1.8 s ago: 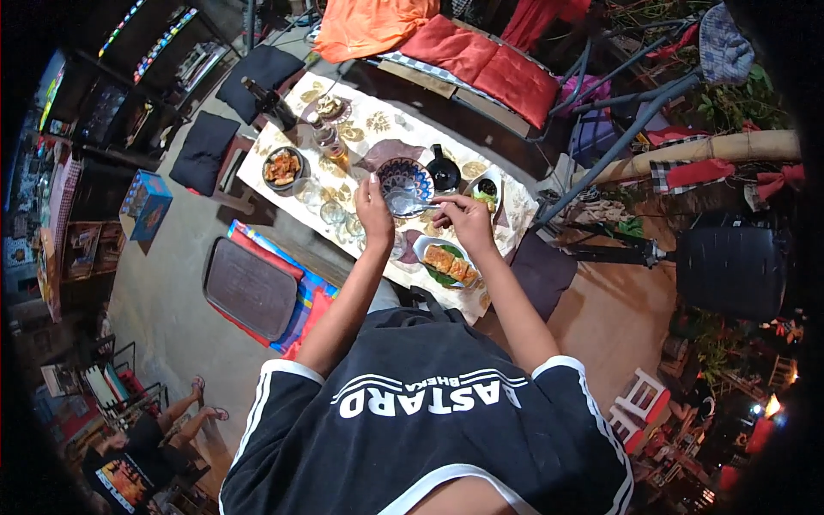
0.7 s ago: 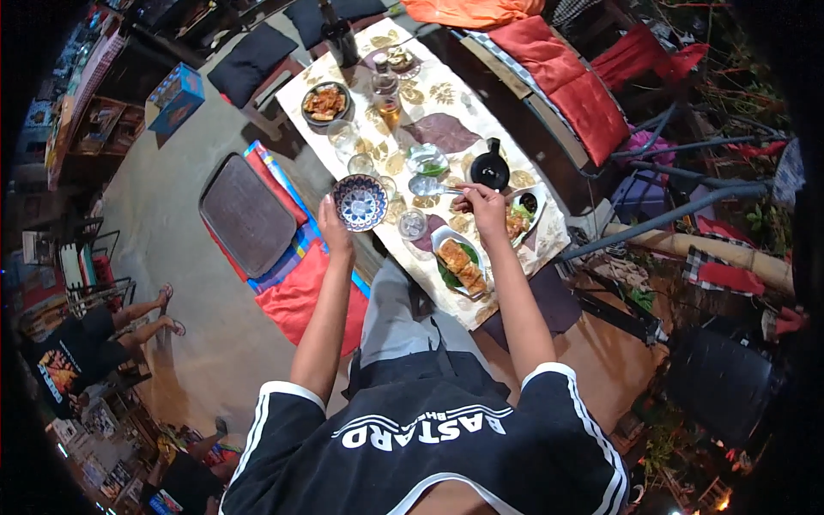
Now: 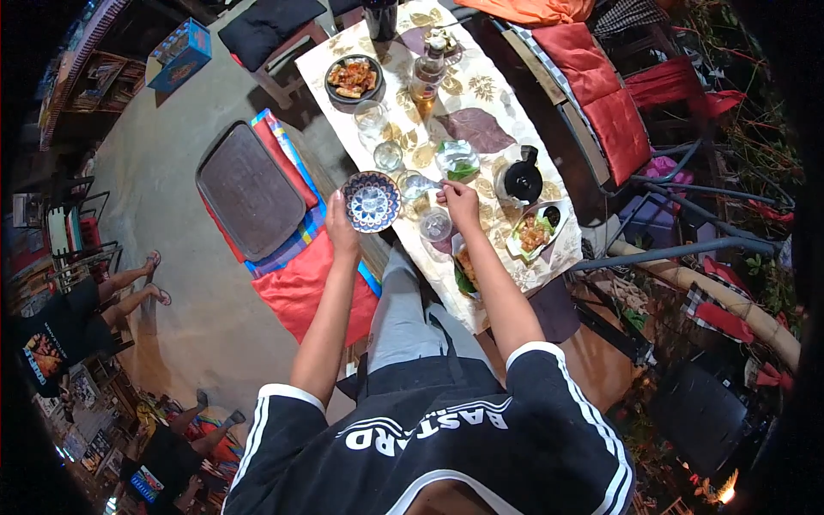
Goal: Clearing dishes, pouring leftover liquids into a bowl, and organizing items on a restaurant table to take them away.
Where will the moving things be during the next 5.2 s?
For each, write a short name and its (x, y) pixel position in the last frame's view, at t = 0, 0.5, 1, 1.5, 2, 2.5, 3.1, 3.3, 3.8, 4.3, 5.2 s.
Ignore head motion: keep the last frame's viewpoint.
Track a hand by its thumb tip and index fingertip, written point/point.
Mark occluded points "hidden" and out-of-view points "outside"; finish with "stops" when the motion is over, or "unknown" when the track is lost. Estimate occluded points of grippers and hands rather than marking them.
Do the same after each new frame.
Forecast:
blue patterned bowl: (369, 202) (371, 203) (398, 208) (458, 175) (479, 127) (473, 132) (465, 116) (479, 117) stops
metal spoon: (429, 187) (418, 178) (470, 184) (491, 177) (485, 127) (479, 129) (472, 116) (484, 102) hidden hidden hidden
clear liquor bottle with Union Jack label: (426, 80) (426, 80) (426, 80) (426, 80) (426, 80) (426, 80) (426, 80) (426, 80) (423, 80) (438, 79) (544, 156)
purple bottle cap: (435, 41) (435, 41) (435, 41) (435, 41) (435, 41) (435, 41) (435, 41) (435, 41) (432, 48) (463, 48) (776, 225)
left hand: (335, 193)/(347, 185) (337, 192)/(349, 185) (360, 191)/(373, 184) (426, 152)/(430, 153) (460, 111)/(461, 113) (463, 112)/(462, 116) (453, 124)/(451, 121) (426, 122)/(423, 114) (424, 105)/(418, 74) (429, 106)/(419, 64) (488, 178)/(499, 117)
right hand: (445, 184)/(440, 181) (427, 189)/(424, 179) (491, 196)/(484, 184) (506, 183)/(496, 174) (503, 135)/(504, 127) (490, 138)/(490, 138) (497, 135)/(509, 131) (480, 112)/(495, 100) (417, 87)/(427, 49) (430, 74)/(440, 62) (627, 180)/(642, 161)

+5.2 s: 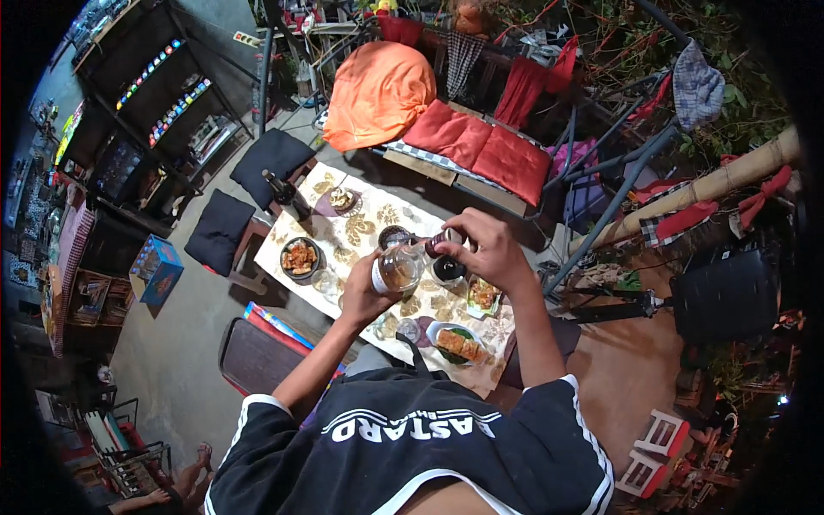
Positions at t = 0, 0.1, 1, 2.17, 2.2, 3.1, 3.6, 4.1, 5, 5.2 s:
clear liquor bottle with Union Jack label: (404, 267) (412, 281) (457, 312) (475, 320) (477, 320) (478, 290) (467, 278) (464, 270) (442, 262) (440, 259)
purple bottle cap: (453, 237) (470, 256) (550, 314) (577, 324) (579, 325) (566, 280) (542, 262) (531, 247) (499, 212) (508, 209)
left hand: (401, 289)/(383, 252) (410, 303)/(392, 262) (441, 329)/(433, 286) (455, 342)/(442, 292) (456, 341)/(443, 292) (452, 319)/(456, 268) (442, 306)/(455, 254) (440, 300)/(452, 250) (423, 299)/(441, 243) (421, 295)/(434, 239)
right hand: (441, 251)/(452, 228) (451, 258)/(458, 239) (502, 287)/(499, 262) (527, 291)/(516, 278) (529, 291)/(519, 278) (530, 281)/(535, 259) (516, 279)/(528, 253) (517, 275)/(525, 250) (514, 243)/(506, 216) (525, 240)/(517, 211)

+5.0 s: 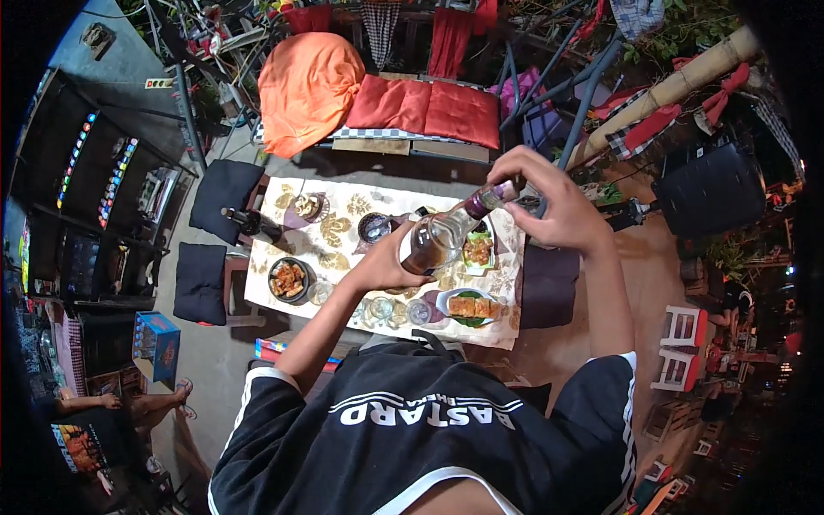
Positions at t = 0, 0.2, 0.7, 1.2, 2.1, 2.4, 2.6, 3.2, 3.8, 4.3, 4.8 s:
clear liquor bottle with Union Jack label: (439, 239) (436, 238) (393, 224) (350, 215) (336, 219) (350, 222) (368, 231) (410, 236) (443, 245) (433, 250) (371, 252)
purple bottle cap: (510, 189) (516, 180) (450, 237) (405, 234) hidden hidden hidden hidden hidden hidden hidden
left hand: (431, 282)/(429, 220) (427, 279)/(421, 217) (403, 261)/(378, 214) (370, 238)/(348, 212) (360, 237)/(338, 214) (369, 245)/(346, 220) (382, 258)/(359, 226) (419, 273)/(400, 226) (445, 279)/(428, 231) (433, 283)/(416, 240) (356, 275)/(359, 244)
right hand: (514, 204)/(499, 180) (522, 197)/(507, 171) (437, 243)/(435, 231) (403, 238)/(403, 227) (401, 231)/(396, 223) (406, 236)/(400, 216) (401, 242)/(393, 209) (394, 243)/(390, 202) (434, 235)/(433, 227) (421, 239)/(420, 232) (361, 242)/(363, 235)

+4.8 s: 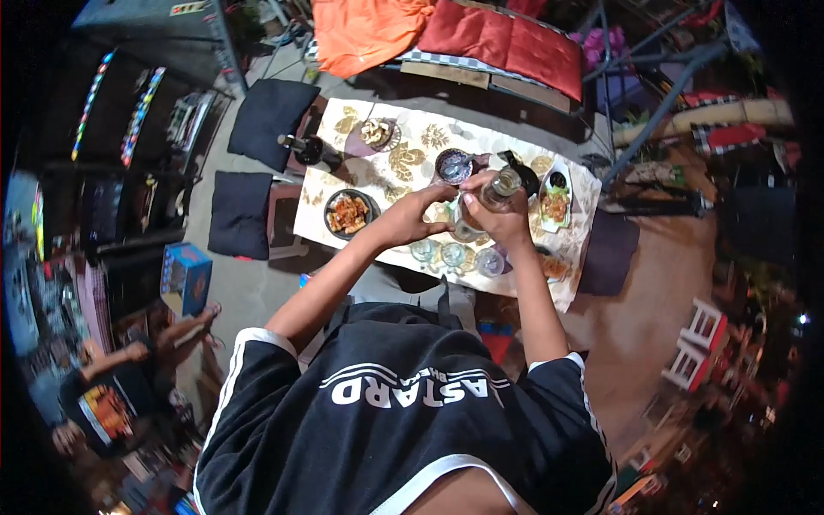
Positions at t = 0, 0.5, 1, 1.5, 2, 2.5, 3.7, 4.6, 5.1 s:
clear liquor bottle with Union Jack label: (479, 209) (446, 234) (435, 214) (409, 218) (351, 260) (331, 276) (327, 361) (399, 277) (407, 280)
left hand: (449, 228)/(455, 193) (397, 223)/(406, 202) (363, 211)/(371, 191) (342, 212)/(350, 195) (297, 215)/(309, 202) (277, 225)/(288, 212) (293, 316)/(299, 302) (375, 239)/(379, 210) (389, 243)/(402, 214)
right hand: (468, 195)/(471, 188) (440, 213)/(445, 208) (422, 198)/(427, 190) (399, 202)/(405, 197) (356, 239)/(362, 237) (335, 259)/(340, 258) (325, 346)/(330, 345) (388, 254)/(400, 252) (394, 257)/(406, 258)

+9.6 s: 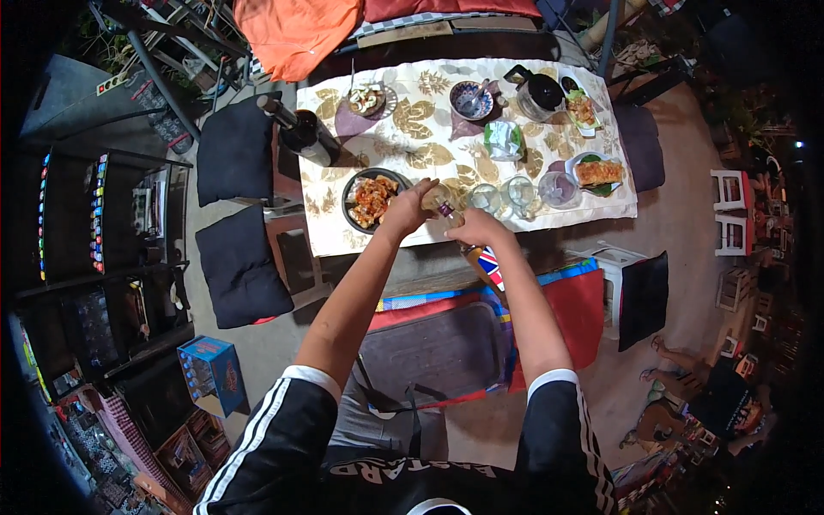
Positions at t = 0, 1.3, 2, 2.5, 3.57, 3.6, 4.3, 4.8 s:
clear liquor bottle with Union Jack label: (482, 256) (486, 255) (486, 256) (486, 256) (479, 253) (478, 254) (510, 315) (509, 426)
left hand: (435, 217)/(437, 181) (435, 215)/(437, 181) (437, 213)/(437, 181) (437, 214)/(437, 181) (438, 212)/(437, 179) (438, 211)/(437, 178) (438, 310)/(436, 281) (505, 442)/(495, 402)
right hand: (450, 234)/(463, 230) (452, 236)/(467, 228) (453, 237)/(468, 230) (454, 236)/(470, 228) (452, 233)/(464, 229) (451, 232)/(463, 227) (495, 291)/(505, 282) (502, 434)/(506, 426)

